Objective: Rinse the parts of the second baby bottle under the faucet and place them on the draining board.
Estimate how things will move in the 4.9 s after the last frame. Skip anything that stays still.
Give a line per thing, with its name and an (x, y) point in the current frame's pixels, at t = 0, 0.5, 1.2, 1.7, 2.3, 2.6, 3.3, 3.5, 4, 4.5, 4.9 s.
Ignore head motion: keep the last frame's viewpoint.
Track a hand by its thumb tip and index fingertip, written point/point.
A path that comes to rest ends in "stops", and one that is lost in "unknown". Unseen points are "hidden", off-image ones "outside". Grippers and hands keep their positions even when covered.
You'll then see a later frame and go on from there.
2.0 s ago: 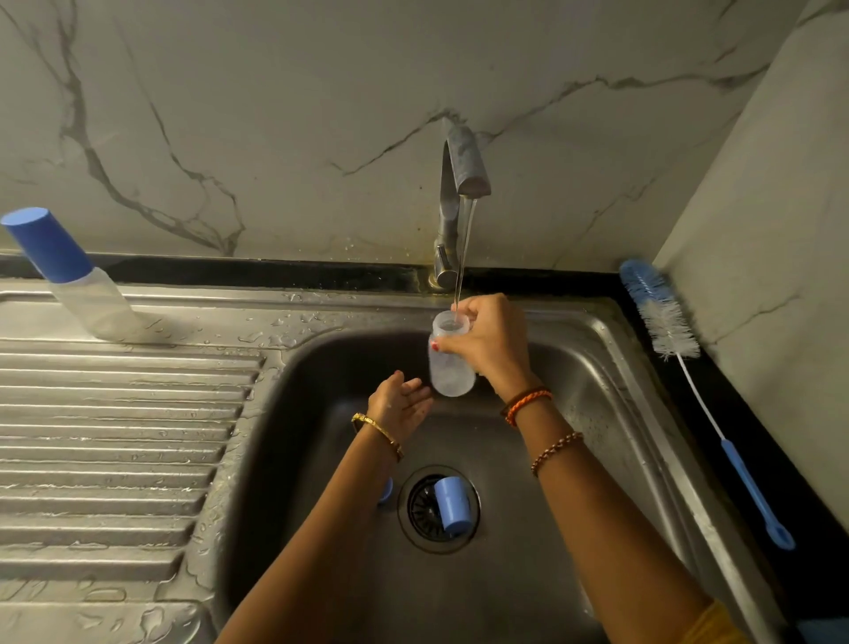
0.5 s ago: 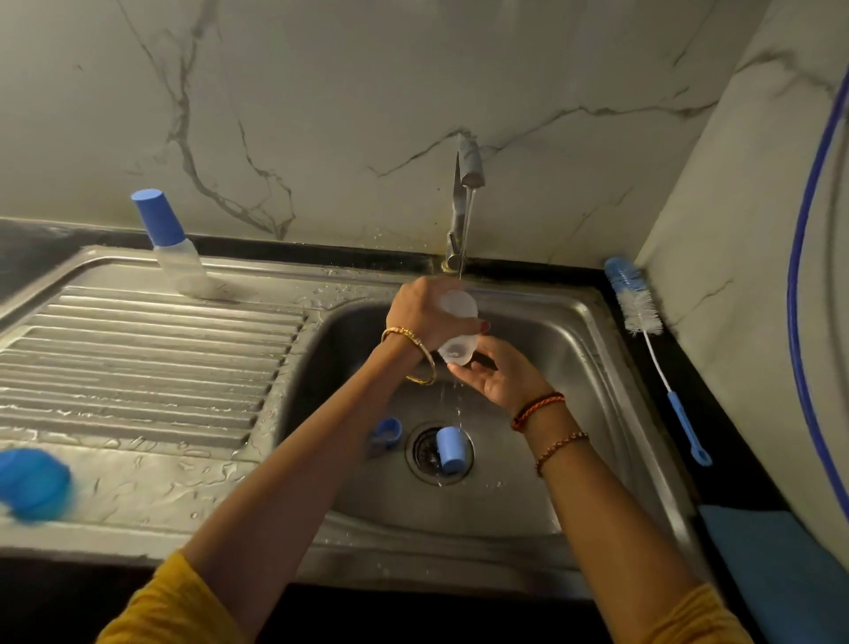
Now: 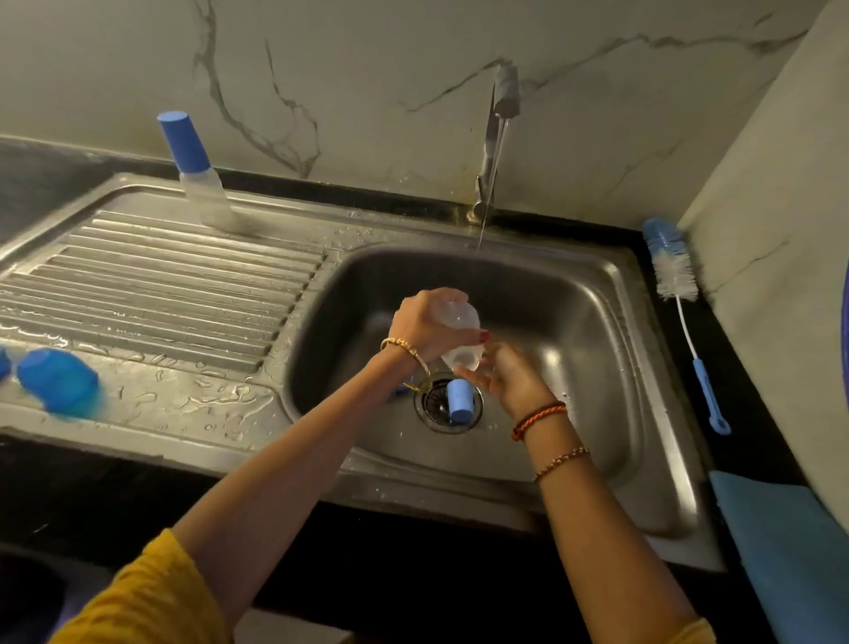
small clear baby bottle body: (459, 335) (398, 285) outside outside outside outside outside outside hidden hidden hidden
periwinkle blue screw ring: (401, 390) (401, 390) (401, 390) (401, 390) (401, 390) (401, 390) (401, 390) (401, 390) (401, 390) (409, 362) (452, 291)
left hand: (489, 328)/(466, 295) (387, 260)/(386, 256) (10, 201)/(18, 209) outside outside outside (207, 216)/(226, 216) (350, 306)/(364, 303) (371, 361)/(373, 364) (392, 335)/(396, 336) (444, 291)/(448, 291)
right hand: (472, 339)/(466, 337) (411, 260)/(407, 283) (0, 210)/(33, 252) outside outside/(8, 275) outside/(11, 271) (254, 239)/(248, 233) (385, 312)/(376, 305) (404, 367)/(397, 366) (417, 354)/(418, 358) (454, 292)/(454, 288)

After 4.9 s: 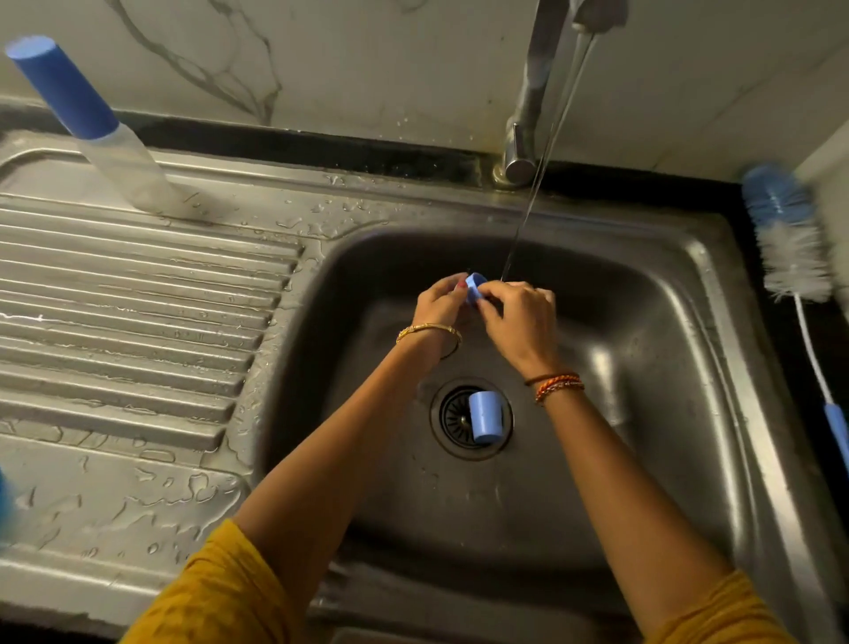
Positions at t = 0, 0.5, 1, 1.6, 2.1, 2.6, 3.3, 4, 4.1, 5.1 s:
periwinkle blue screw ring: (475, 287) (492, 280) (497, 269) (512, 257) (521, 273) (490, 254) (525, 248) (521, 245) stops
left hand: (464, 287)/(469, 283) (486, 246)/(492, 283) (483, 238)/(501, 272) (491, 242)/(515, 261) (501, 261)/(525, 276) (482, 261)/(499, 264) (511, 247)/(519, 261) (505, 230)/(513, 253) (503, 227)/(511, 245) (525, 252)/(507, 219)
right hand: (479, 292)/(477, 283) (504, 292)/(501, 284) (508, 277)/(502, 272) (510, 267)/(507, 270) (528, 294)/(525, 282) (499, 242)/(491, 241) (535, 244)/(525, 241) (491, 252)/(517, 210) (495, 248)/(522, 208) (535, 224)/(525, 224)

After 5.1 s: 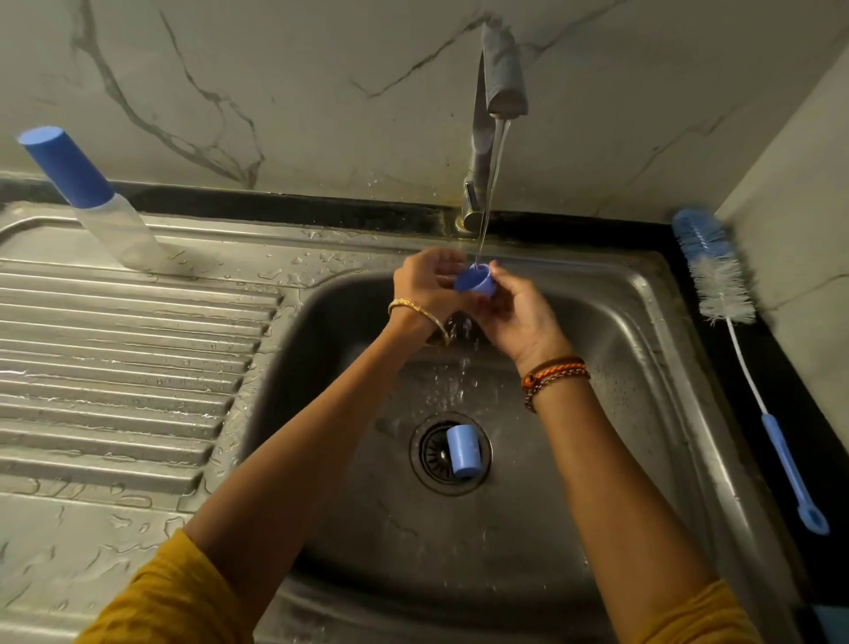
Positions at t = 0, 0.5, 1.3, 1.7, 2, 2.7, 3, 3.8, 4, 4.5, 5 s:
periwinkle blue screw ring: (476, 280) (466, 263) (475, 280) (475, 289) (483, 291) (477, 360) (499, 379) (358, 367) (252, 342) outside outside
left hand: (483, 291)/(465, 263) (464, 273)/(449, 247) (479, 291)/(474, 277) (474, 295)/(465, 274) (470, 303)/(466, 291) (437, 356)/(441, 356) (426, 372)/(428, 371) (354, 358)/(344, 352) (238, 330)/(238, 320) outside outside
right hand: (490, 266)/(481, 267) (477, 246)/(467, 250) (472, 270)/(469, 263) (475, 280)/(453, 267) (482, 286)/(472, 260) (478, 352)/(480, 347) (489, 375)/(489, 367) (334, 394)/(356, 343) (247, 362)/(252, 321) outside outside

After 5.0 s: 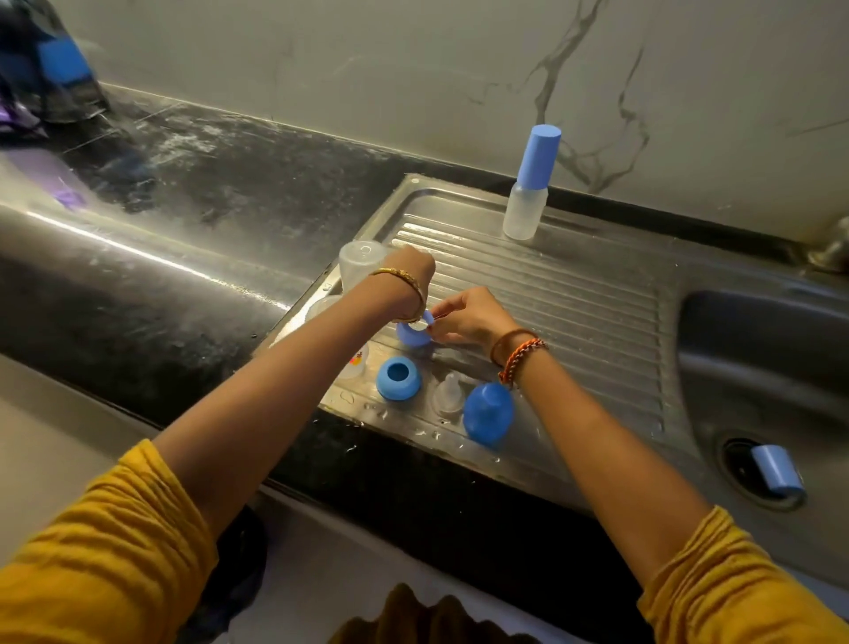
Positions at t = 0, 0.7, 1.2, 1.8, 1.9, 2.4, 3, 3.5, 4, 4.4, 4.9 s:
clear silicone nipple: hidden hidden hidden hidden hidden hidden (844, 336) outside outside outside outside
left hand: (432, 315)/(412, 291) (421, 299)/(423, 284) (660, 321)/(656, 318) (744, 416)/(727, 412) (745, 423)/(730, 419) (695, 435)/(692, 412) (831, 343)/(831, 333) outside (845, 324)/(848, 319) outside outside
right hand: (426, 330)/(427, 324) (444, 322)/(446, 316) (701, 330)/(726, 328) (787, 447)/(776, 435) (786, 453)/(774, 434) (755, 442)/(735, 422) outside/(844, 336) outside/(842, 324) outside/(835, 312) outside/(841, 326) outside

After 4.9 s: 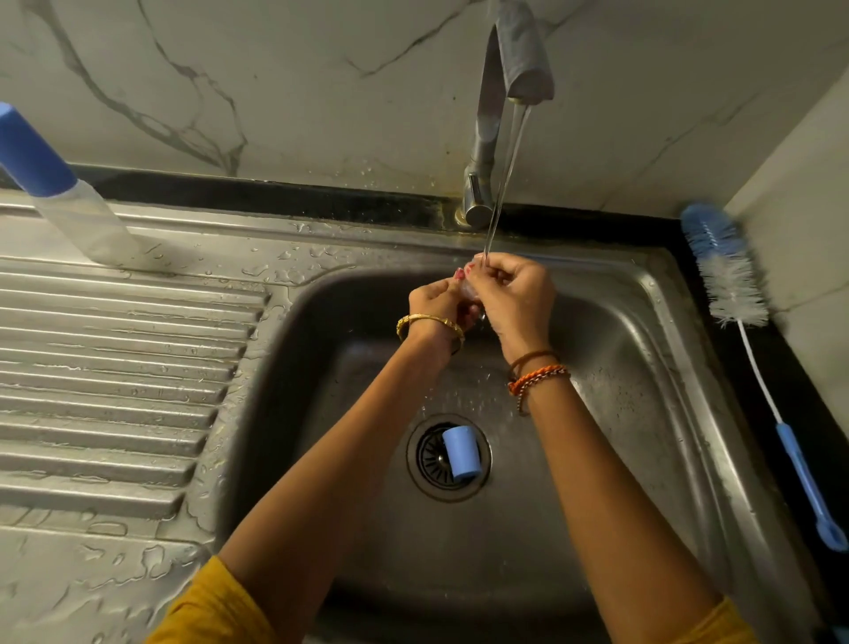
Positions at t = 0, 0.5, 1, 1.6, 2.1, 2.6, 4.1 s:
clear silicone nipple: (468, 285) (467, 273) (504, 292) (487, 284) (487, 244) (478, 336) outside
left hand: (465, 276)/(475, 288) (452, 255)/(468, 293) (508, 293)/(497, 281) (482, 274)/(480, 250) (479, 292)/(470, 267) (452, 366)/(458, 358) outside
right hand: (470, 263)/(473, 257) (474, 234)/(469, 277) (495, 287)/(494, 286) (491, 269)/(482, 273) (474, 250)/(490, 221) (479, 333)/(486, 327) outside

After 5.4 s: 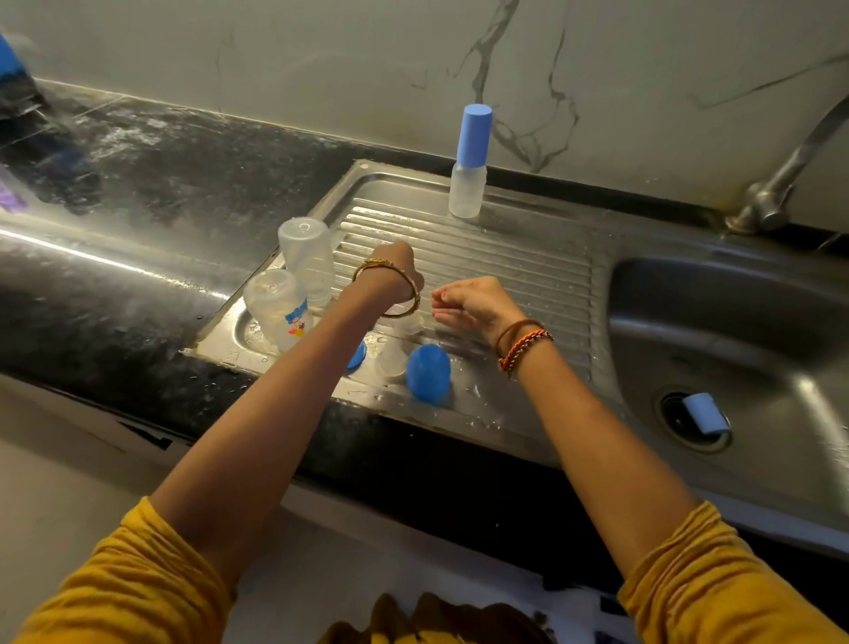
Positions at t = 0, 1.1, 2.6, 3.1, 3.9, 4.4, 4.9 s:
periwinkle blue bottle cap: (706, 413) (706, 411) (745, 298) (781, 267) (785, 258) stops
left hand: (407, 273)/(401, 275) (720, 359)/(722, 355) (721, 297)/(712, 302) (774, 238)/(764, 243) (764, 228)/(756, 262) (755, 252)/(757, 275) (762, 248)/(776, 260)
right hand: (441, 299)/(431, 298) (690, 412)/(712, 384) (740, 297)/(755, 270) (793, 247)/(761, 261) (793, 256)/(790, 246) (782, 277)/(785, 276) (806, 257)/(794, 259)

